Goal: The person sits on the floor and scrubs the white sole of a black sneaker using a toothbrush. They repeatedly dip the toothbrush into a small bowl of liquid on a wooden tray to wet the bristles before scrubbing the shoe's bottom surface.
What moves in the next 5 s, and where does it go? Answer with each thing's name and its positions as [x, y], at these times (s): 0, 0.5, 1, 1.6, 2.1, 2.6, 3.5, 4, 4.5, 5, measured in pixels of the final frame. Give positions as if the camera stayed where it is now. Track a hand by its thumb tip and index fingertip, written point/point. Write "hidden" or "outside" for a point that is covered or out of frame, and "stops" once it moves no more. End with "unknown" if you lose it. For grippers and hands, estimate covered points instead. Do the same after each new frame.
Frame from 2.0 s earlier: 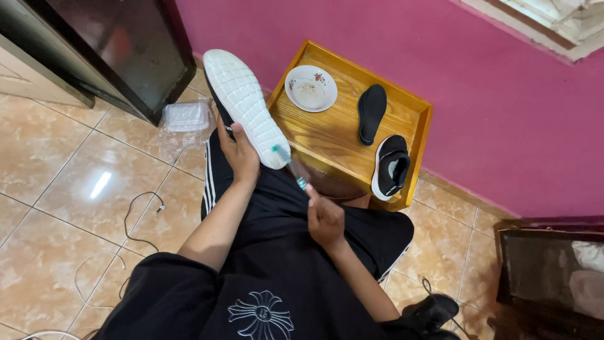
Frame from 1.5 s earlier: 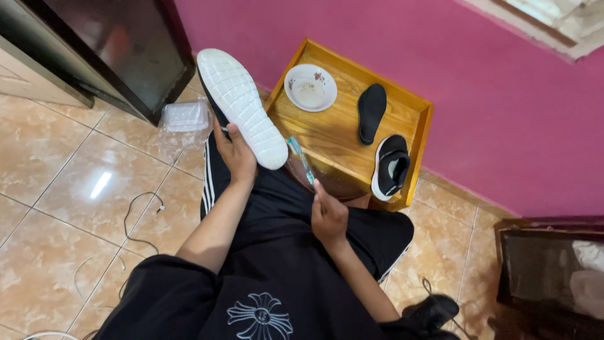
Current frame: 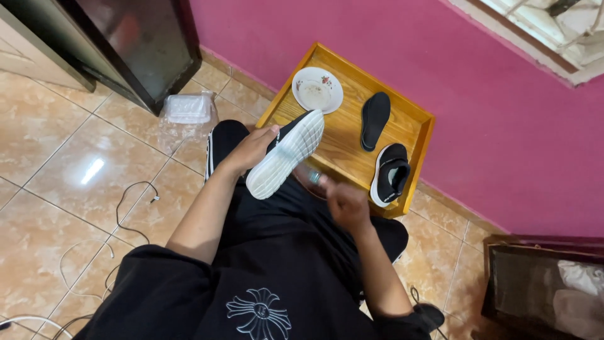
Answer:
black sneaker with white sole: [286, 154] [292, 158] [293, 156] [295, 152] [300, 153] [299, 144] [292, 131] [274, 116] [265, 105] [262, 108]
teal toothbrush: [305, 169] [310, 170] [297, 192] [333, 172] [317, 180] [328, 169] [306, 165] [320, 162] [298, 167] [339, 149]
left hand: [277, 124]/[285, 127] [278, 127]/[289, 138] [270, 127]/[282, 142] [293, 126]/[307, 142] [292, 125]/[306, 139] [279, 123]/[292, 134] [276, 121]/[276, 117] [262, 123]/[259, 106] [256, 117]/[250, 98] [240, 112]/[245, 99]
right hand: [325, 186]/[329, 203] [327, 193]/[321, 191] [321, 211]/[310, 201] [347, 197]/[340, 183] [332, 206]/[327, 198] [342, 194]/[338, 183] [319, 196]/[314, 180] [328, 190]/[327, 170] [311, 195]/[307, 177] [342, 170]/[345, 155]

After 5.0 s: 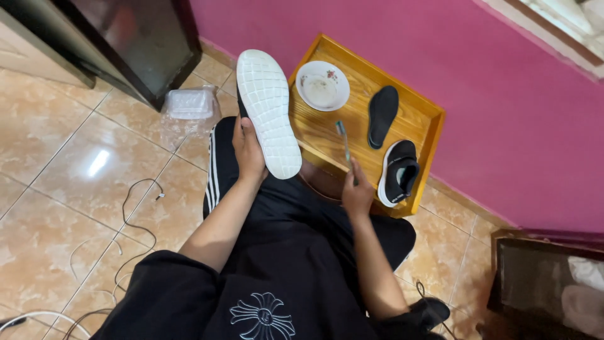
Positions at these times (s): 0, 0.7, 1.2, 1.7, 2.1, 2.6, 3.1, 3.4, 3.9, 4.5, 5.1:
black sneaker with white sole: [267, 113] [242, 122] [255, 115] [264, 120] [268, 120] [266, 118] [259, 114] [240, 110] [242, 106] [246, 109] [252, 115]
teal toothbrush: [346, 151] [345, 98] [343, 99] [330, 97] [331, 106] [330, 104] [334, 122] [332, 163] [306, 168] [306, 169] [319, 166]
left hand: [244, 118]/[249, 103] [234, 116]/[229, 115] [249, 115]/[238, 103] [259, 119]/[250, 104] [261, 120]/[256, 107] [268, 122]/[250, 104] [263, 124]/[241, 101] [263, 123]/[222, 110] [265, 120]/[221, 108] [267, 122]/[224, 111] [263, 118]/[227, 112]
right hand: [350, 173]/[353, 157] [349, 109]/[348, 105] [347, 116]/[346, 104] [335, 107]/[332, 101] [335, 119]/[335, 115] [334, 120]/[334, 116] [342, 138]/[340, 126] [335, 192]/[339, 170] [320, 200]/[315, 176] [321, 200]/[316, 178] [329, 197]/[326, 174]

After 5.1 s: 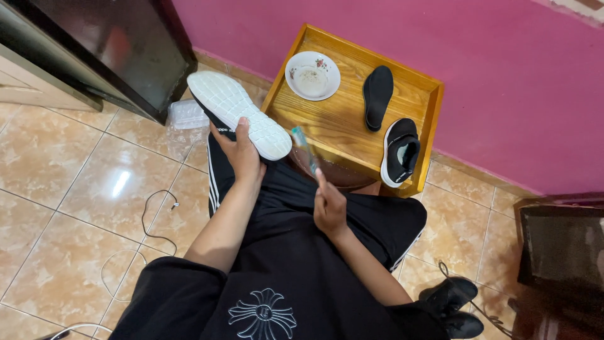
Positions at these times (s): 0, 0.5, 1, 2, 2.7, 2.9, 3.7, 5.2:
black sneaker with white sole: [237, 115] [250, 123] [272, 137] [278, 139] [281, 141] [283, 142] [286, 146] [241, 111]
teal toothbrush: [310, 158] [309, 162] [297, 164] [290, 192] [297, 180] [295, 179] [287, 184] [310, 144]
left hand: [247, 116]/[213, 115] [243, 117]/[229, 115] [256, 118]/[272, 123] [271, 131]/[272, 122] [276, 135]/[276, 125] [278, 137]/[278, 125] [283, 140]/[279, 124] [226, 114]/[232, 107]
right hand: [323, 187]/[317, 164] [324, 186]/[313, 170] [319, 188]/[305, 174] [324, 209]/[307, 198] [328, 200]/[308, 186] [324, 199]/[306, 187] [323, 198]/[306, 192] [316, 165]/[315, 166]

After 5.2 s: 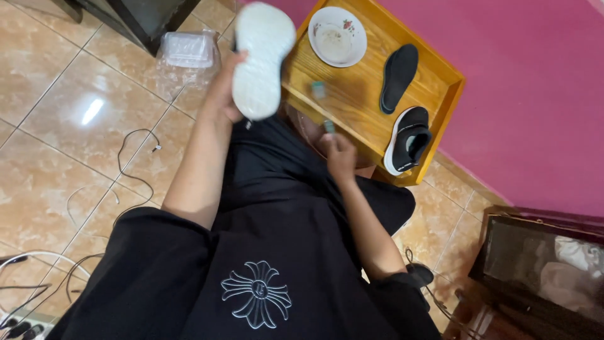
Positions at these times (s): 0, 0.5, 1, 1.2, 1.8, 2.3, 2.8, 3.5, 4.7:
black sneaker with white sole: [260, 59] [209, 46] [218, 39] [206, 39] [210, 56] [200, 57] [203, 53] [206, 49] [240, 50]
teal toothbrush: [325, 113] [309, 143] [304, 140] [354, 103] [288, 155] [353, 125] [310, 132] [310, 110] [350, 118]
left hand: [245, 58]/[248, 51] [180, 30]/[208, 18] [192, 12]/[215, 9] [182, 15]/[208, 13] [183, 24]/[206, 23] [176, 26]/[197, 27] [179, 18]/[198, 20] [182, 23]/[198, 25] [219, 44]/[223, 28]
right hand: [327, 137]/[324, 138] [324, 166]/[318, 161] [306, 162]/[306, 163] [338, 131]/[340, 134] [294, 191]/[300, 183] [316, 150]/[315, 166] [296, 160]/[294, 171] [292, 129]/[276, 143] [321, 138]/[312, 144]

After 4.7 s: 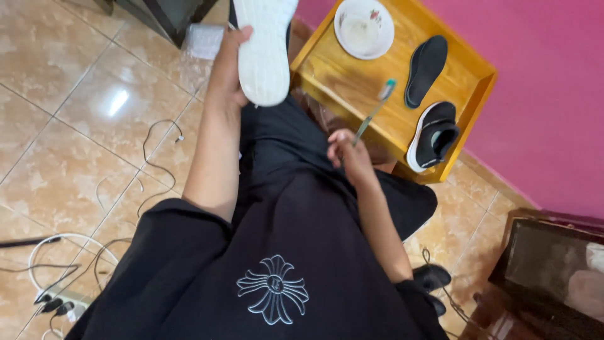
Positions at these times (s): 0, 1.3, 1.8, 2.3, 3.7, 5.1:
black sneaker with white sole: [263, 42] [339, 109] [339, 116] [335, 110] [334, 121] [346, 124]
teal toothbrush: [372, 113] [343, 141] [381, 117] [424, 115] [406, 111] [367, 110]
left hand: [244, 37]/[247, 20] [325, 79]/[334, 80] [324, 88]/[337, 89] [322, 84]/[332, 88] [332, 99]/[335, 93] [338, 141]/[380, 102]
right hand: [342, 134]/[332, 140] [365, 166]/[356, 153] [392, 149]/[385, 142] [422, 148]/[427, 121] [407, 144]/[408, 120] [350, 139]/[360, 114]

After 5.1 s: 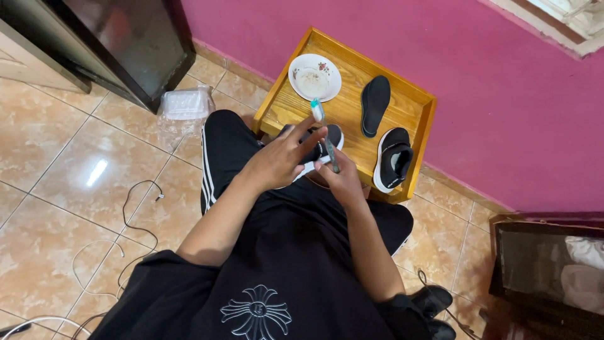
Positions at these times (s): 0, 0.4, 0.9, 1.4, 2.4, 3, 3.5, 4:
black sneaker with white sole: [308, 151] [313, 152] [324, 142] [305, 106] [306, 101] [316, 106] [307, 120] [321, 106]
teal toothbrush: [326, 137] [320, 131] [354, 122] [322, 140] [304, 150] [367, 136] [401, 134] [343, 146]
left hand: [302, 167]/[328, 128] [309, 160]/[335, 139] [317, 171]/[298, 96] [300, 124]/[265, 91] [297, 129]/[260, 91] [302, 134]/[271, 87] [273, 152]/[269, 118] [310, 129]/[278, 102]
right hand: [315, 165]/[320, 142] [313, 159]/[313, 152] [339, 145]/[336, 143] [324, 166]/[328, 143] [311, 178]/[304, 169] [368, 162]/[367, 144] [398, 164]/[403, 145] [343, 171]/[339, 158]

